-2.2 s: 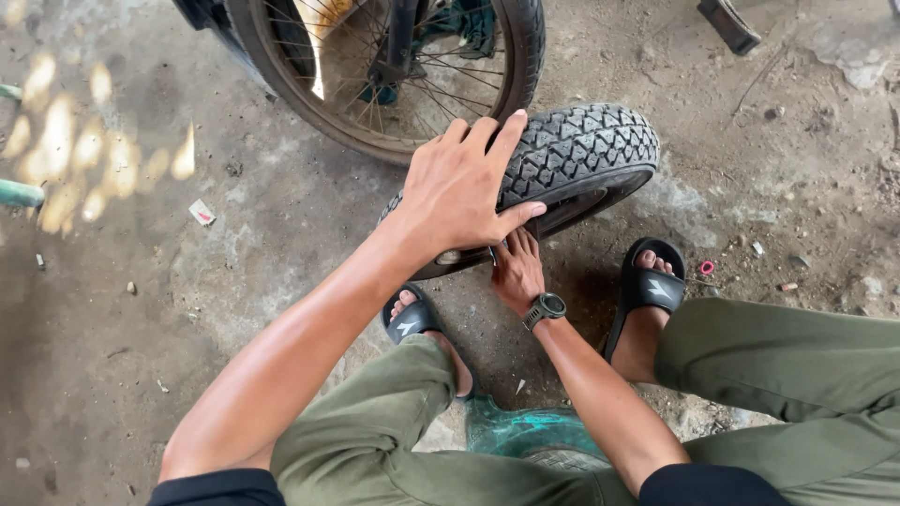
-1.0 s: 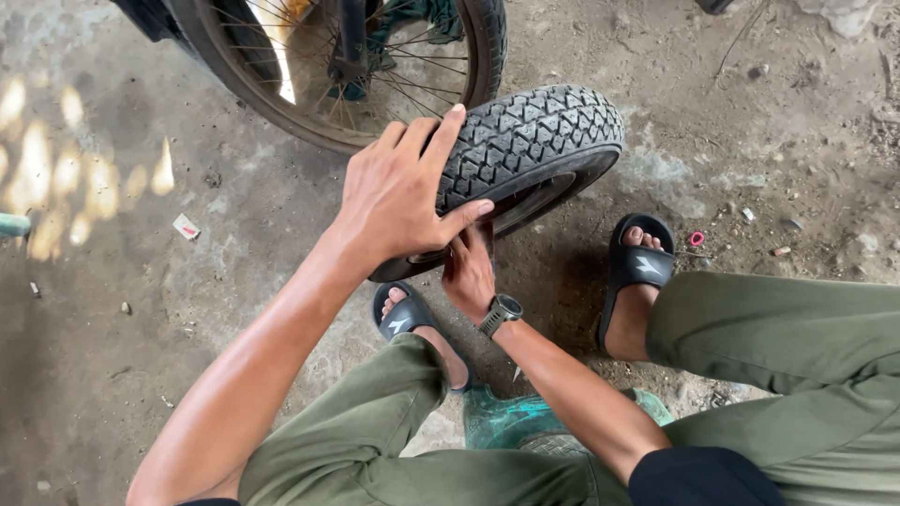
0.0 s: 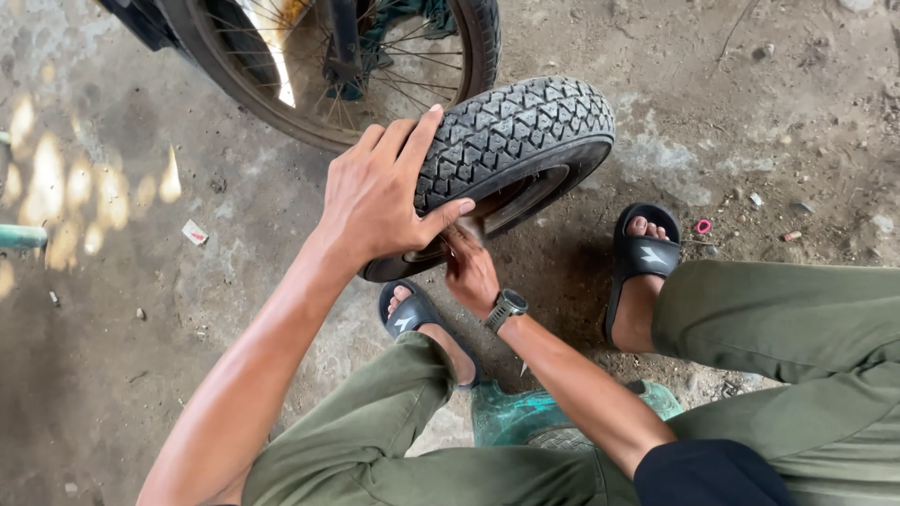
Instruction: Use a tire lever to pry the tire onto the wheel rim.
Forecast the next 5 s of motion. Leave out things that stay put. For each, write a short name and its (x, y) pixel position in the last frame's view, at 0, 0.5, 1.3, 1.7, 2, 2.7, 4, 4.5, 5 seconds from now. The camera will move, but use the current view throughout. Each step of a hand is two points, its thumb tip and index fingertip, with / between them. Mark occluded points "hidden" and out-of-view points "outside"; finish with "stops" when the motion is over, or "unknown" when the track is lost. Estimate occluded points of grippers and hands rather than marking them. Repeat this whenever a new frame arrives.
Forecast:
small wheel with black treaded tire: (487, 174) (482, 174) (483, 174) (472, 181) (463, 181) (479, 176) (467, 171) stops
reddish-brown sandpaper piece: (468, 228) (468, 225) (469, 228) (505, 215) (509, 220) (467, 236) (462, 229) stops
left hand: (463, 205)/(434, 108) (464, 210)/(436, 111) (462, 210)/(435, 110) (486, 209)/(455, 105) (491, 208)/(459, 105) (462, 218)/(440, 114) (437, 228)/(412, 130) stops
right hand: (455, 250)/(442, 220) (457, 243)/(438, 227) (456, 253)/(438, 235) (479, 242)/(471, 225) (477, 248)/(471, 231) (454, 248)/(450, 249) (441, 248)/(433, 244) (449, 247)/(437, 234) (452, 258)/(437, 241)

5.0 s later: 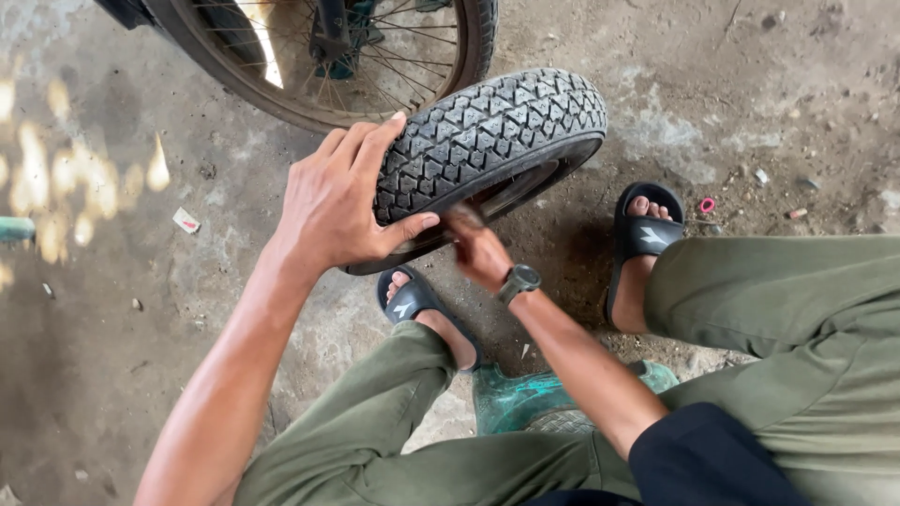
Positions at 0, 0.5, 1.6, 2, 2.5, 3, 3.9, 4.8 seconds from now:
small wheel with black treaded tire: (467, 166) (463, 168) (441, 183) (422, 172) (456, 146) (433, 178) (444, 172) (425, 198)
reddish-brown sandpaper piece: (463, 216) (459, 219) (442, 261) (479, 192) (534, 160) (488, 215) (488, 209) (469, 226)
left hand: (429, 230)/(401, 126) (426, 228)/(396, 124) (433, 211)/(398, 106) (482, 155)/(419, 55) (460, 197)/(427, 79) (456, 197)/(430, 92) (478, 180)/(451, 70) (463, 202)/(417, 97)
right hand: (451, 251)/(435, 234) (447, 247)/(435, 234) (439, 275)/(433, 268) (482, 199)/(455, 183) (518, 186)/(516, 182) (480, 228)/(467, 220) (484, 231)/(460, 211) (458, 231)/(455, 225)

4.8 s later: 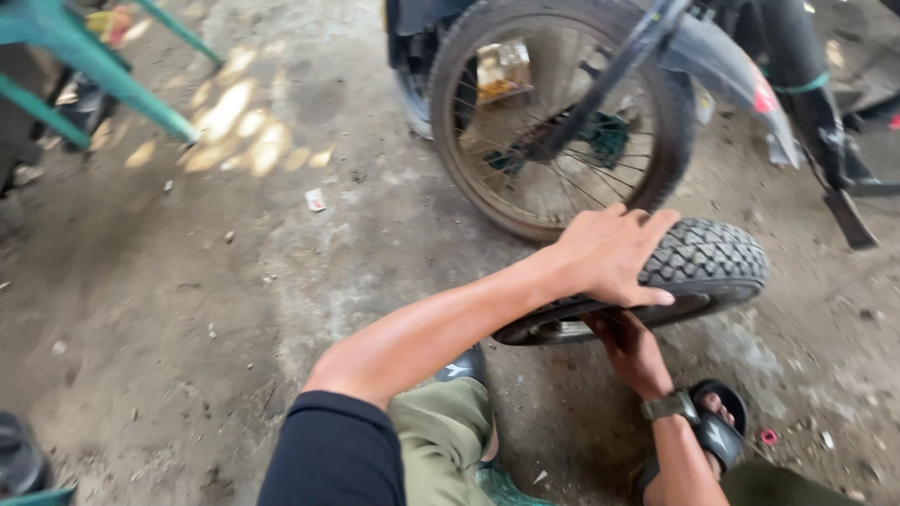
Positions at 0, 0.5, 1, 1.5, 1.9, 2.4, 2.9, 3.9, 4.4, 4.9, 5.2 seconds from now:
small wheel with black treaded tire: (633, 284) (602, 277) (606, 278) (604, 280) (605, 280) (602, 282) (600, 285) (597, 278) (603, 279) (604, 268) (605, 268)
reddish-brown sandpaper piece: (605, 323) (588, 329) (584, 329) (584, 331) (585, 333) (588, 343) (588, 331) (600, 317) (611, 326) (608, 306) (594, 306)
left hand: (670, 302)/(672, 219) (641, 283)/(631, 215) (643, 288)/(642, 221) (642, 286)/(639, 218) (644, 286)/(639, 217) (643, 285)/(628, 221) (639, 282)/(630, 215) (640, 277)/(631, 208) (644, 268)/(637, 205) (643, 266)/(637, 203) (648, 273)/(644, 206)
right hand: (596, 321)/(589, 316) (592, 325)/(591, 314) (583, 327)/(588, 328) (585, 327)/(591, 330) (579, 327)/(594, 334) (593, 332)/(600, 315) (596, 338)/(613, 311) (612, 331)/(614, 306) (620, 321)/(626, 322) (598, 324)/(594, 298) (589, 327)/(582, 297)

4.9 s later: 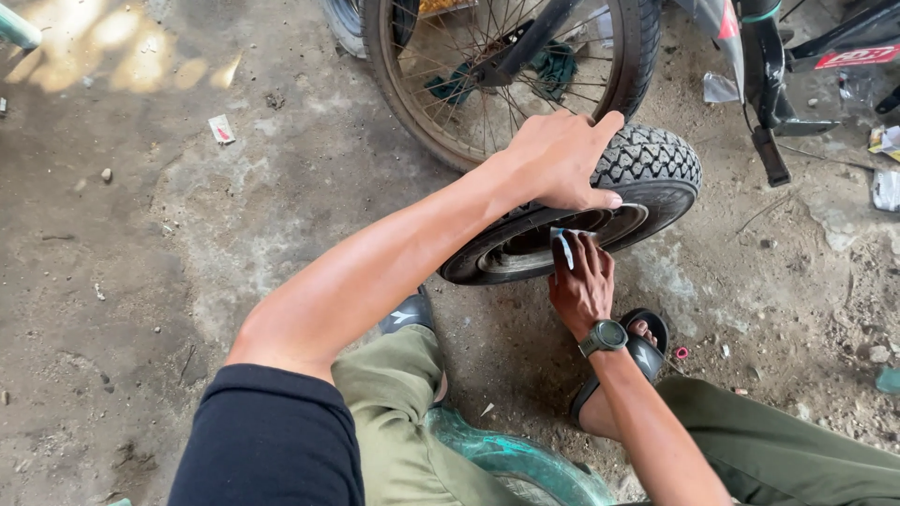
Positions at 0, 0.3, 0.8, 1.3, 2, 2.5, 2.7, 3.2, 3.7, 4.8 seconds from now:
small wheel with black treaded tire: (574, 207) (576, 207) (582, 206) (585, 207) (590, 209) (588, 211) (588, 217) (594, 217) (595, 219) (604, 215)
reddish-brown sandpaper piece: (568, 247) (551, 248) (553, 248) (555, 249) (563, 251) (561, 253) (547, 260) (545, 260) (543, 261) (560, 257)
left hand: (616, 202)/(610, 133) (620, 210)/(618, 136) (626, 208)/(623, 133) (629, 213)/(626, 138) (631, 221)/(632, 145) (631, 224)/(630, 146) (632, 228)/(633, 151) (633, 227)/(633, 153) (632, 229)/(635, 156) (636, 231)/(642, 156)
right hand: (558, 266)/(555, 240) (546, 269)/(540, 239) (552, 260)/(540, 241) (554, 260)/(544, 241) (553, 265)/(544, 252) (546, 263)/(536, 249) (543, 271)/(532, 251) (537, 277)/(528, 252) (531, 279)/(526, 261) (544, 273)/(538, 254)

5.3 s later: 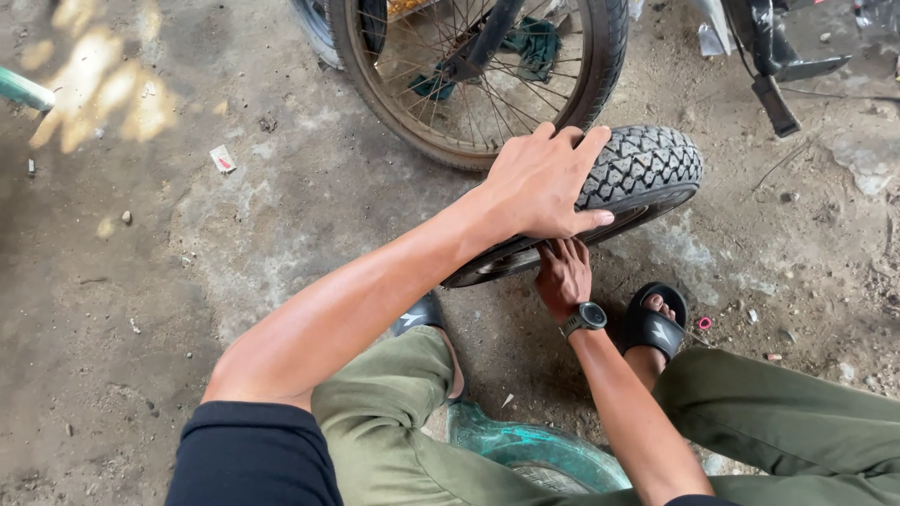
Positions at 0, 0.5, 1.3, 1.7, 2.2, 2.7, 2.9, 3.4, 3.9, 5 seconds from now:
small wheel with black treaded tire: (574, 204) (578, 210) (579, 209) (581, 210) (582, 210) (587, 210) stops
reddish-brown sandpaper piece: (554, 247) (549, 256) (541, 257) (555, 255) (554, 257) (556, 258) (549, 259) (537, 262) stops
left hand: (603, 217)/(601, 139) (604, 221)/(603, 143) (606, 224)/(605, 145) (605, 223)/(604, 142) (605, 224)/(605, 144) (608, 228)/(607, 148) stops
right hand: (539, 268)/(524, 247) (539, 270)/(527, 245) (533, 273)/(521, 254) (546, 267)/(536, 247) (541, 265)/(528, 250) (538, 264)/(526, 256) (534, 268)/(523, 255) (531, 264)/(519, 261) (529, 270)/(517, 263) (532, 266)/(523, 260)

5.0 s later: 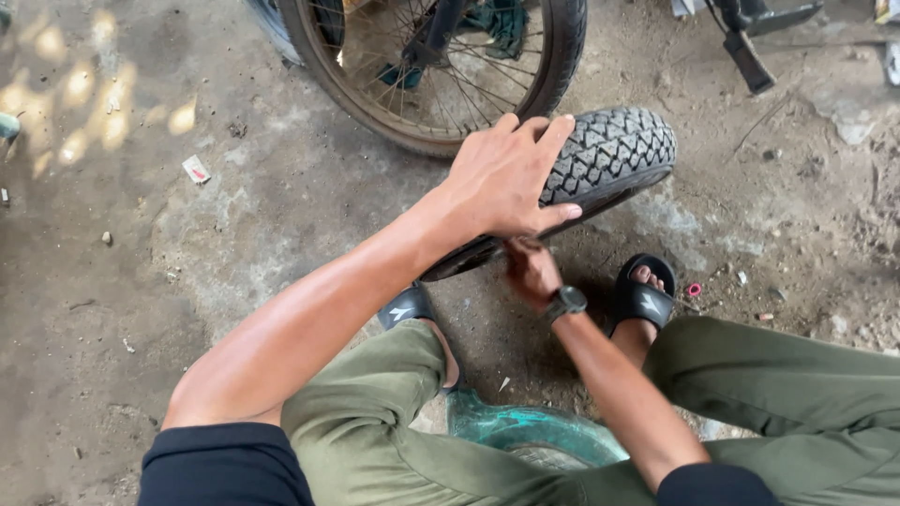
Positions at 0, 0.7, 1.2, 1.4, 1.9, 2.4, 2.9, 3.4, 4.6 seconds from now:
small wheel with black treaded tire: (550, 191) (549, 187) (551, 195) (550, 186) (558, 195) (557, 186) (538, 191) (532, 189) (530, 188)
reddish-brown sandpaper piece: (519, 245) (516, 241) (536, 241) (518, 243) (500, 251) (508, 239) (499, 237) (493, 238) (477, 243)
left hand: (570, 215)/(563, 127) (565, 216)/(559, 127) (562, 213)/(561, 129) (560, 213)/(559, 127) (558, 214)/(559, 126) (524, 223)/(527, 136) (496, 226)/(495, 137) (488, 225)/(489, 139) (453, 238)/(458, 156)
right hand: (511, 251)/(502, 246) (512, 254)/(501, 244) (519, 248)/(509, 242) (505, 250)/(494, 243) (501, 257)/(488, 246) (497, 253)/(487, 235) (485, 248)/(475, 232) (484, 250)/(473, 239) (464, 257)/(460, 257)

